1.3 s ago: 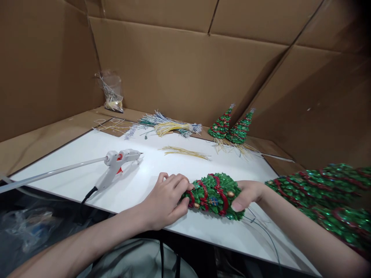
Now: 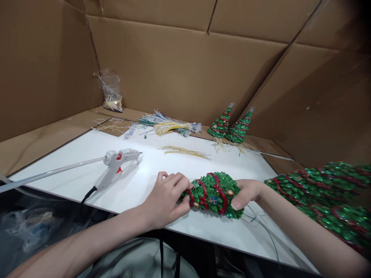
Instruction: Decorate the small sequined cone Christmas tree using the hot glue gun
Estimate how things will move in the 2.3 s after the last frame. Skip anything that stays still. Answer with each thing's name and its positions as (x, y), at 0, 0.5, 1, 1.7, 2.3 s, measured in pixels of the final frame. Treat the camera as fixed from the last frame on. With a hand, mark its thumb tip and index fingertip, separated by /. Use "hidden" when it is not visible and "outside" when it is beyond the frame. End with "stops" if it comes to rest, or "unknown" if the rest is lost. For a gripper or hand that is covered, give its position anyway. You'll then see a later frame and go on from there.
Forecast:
right hand: (234, 208)/(220, 208) (237, 211)/(218, 209) (240, 214)/(222, 213) (237, 213)/(215, 210) (235, 210)/(212, 206)

